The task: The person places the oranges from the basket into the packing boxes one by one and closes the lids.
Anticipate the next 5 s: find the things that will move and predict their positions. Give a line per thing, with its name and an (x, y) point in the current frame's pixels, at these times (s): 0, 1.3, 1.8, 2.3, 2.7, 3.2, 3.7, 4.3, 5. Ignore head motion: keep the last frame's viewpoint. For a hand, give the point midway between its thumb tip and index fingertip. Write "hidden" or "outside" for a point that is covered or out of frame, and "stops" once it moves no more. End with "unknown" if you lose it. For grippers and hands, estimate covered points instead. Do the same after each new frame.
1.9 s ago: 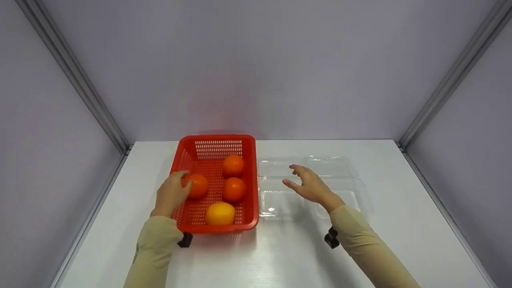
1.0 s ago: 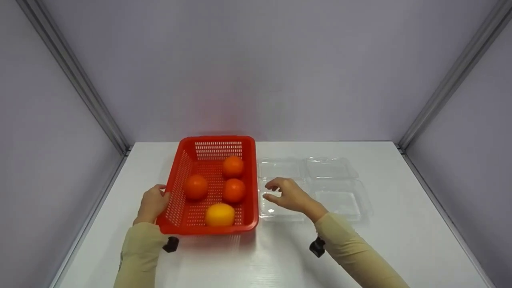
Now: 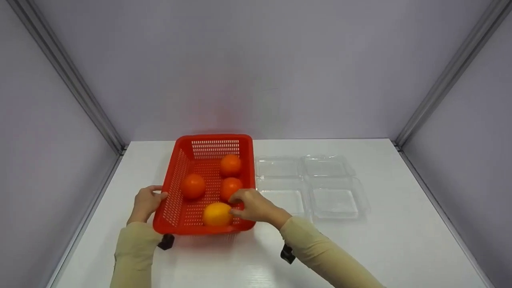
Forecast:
yellow orange: (217, 214) (217, 214) (216, 214) (215, 215) (216, 215) (216, 214) (221, 212) (223, 208) (227, 202)
right hand: (231, 206) (227, 209) (222, 211) (217, 213) (216, 214) (217, 214) (221, 210) (224, 206) (227, 200)

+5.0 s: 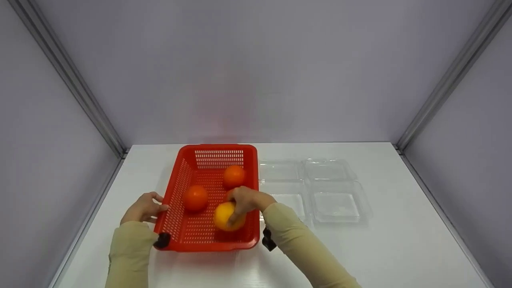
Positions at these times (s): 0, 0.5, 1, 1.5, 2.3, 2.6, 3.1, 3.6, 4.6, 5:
yellow orange: (230, 217) (233, 212) (237, 204) (242, 197) (257, 188) (266, 188) (278, 189) (295, 190) (320, 190) (331, 193)
right hand: (230, 214) (233, 210) (237, 201) (241, 193) (254, 186) (263, 185) (275, 186) (292, 186) (316, 186) (326, 189)

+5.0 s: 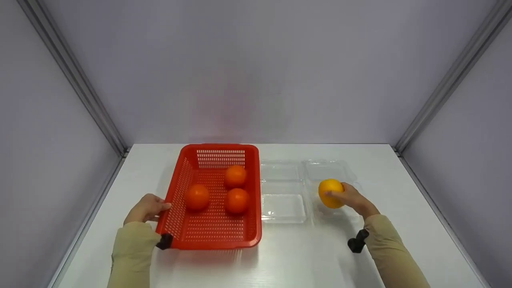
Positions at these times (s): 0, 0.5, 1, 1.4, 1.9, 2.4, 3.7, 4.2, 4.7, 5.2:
yellow orange: (332, 194) (340, 196) (340, 201) (332, 200) stops
right hand: (327, 190) (337, 192) (335, 197) (330, 196) (329, 198) (330, 195) (344, 185) (341, 179) (326, 177) (312, 177)

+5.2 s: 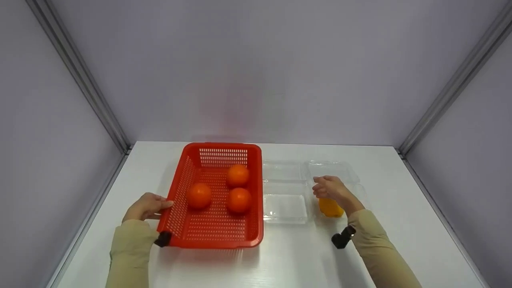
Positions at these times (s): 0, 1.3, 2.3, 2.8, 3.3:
right hand: (315, 178) (281, 179) (259, 172) (243, 174) (236, 179)

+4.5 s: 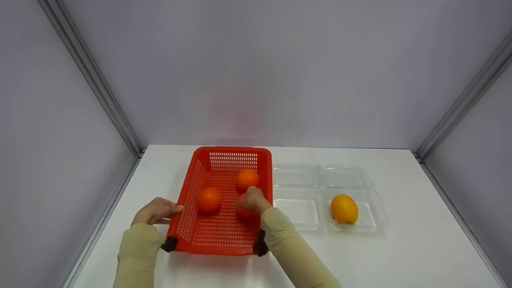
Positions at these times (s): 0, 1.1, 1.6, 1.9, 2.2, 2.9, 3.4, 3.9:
reddish orange: (247, 206) (244, 206) (239, 202) stops

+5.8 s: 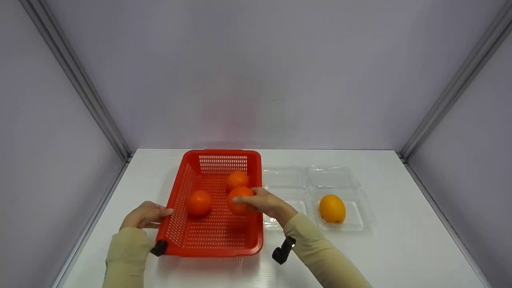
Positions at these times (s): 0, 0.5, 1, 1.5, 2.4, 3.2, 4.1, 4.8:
reddish orange: (242, 201) (245, 198) (250, 196) (254, 195) (262, 193) (270, 193) (278, 193) (285, 194)
right hand: (236, 197) (240, 194) (245, 192) (249, 191) (258, 188) (265, 188) (273, 188) (281, 189)

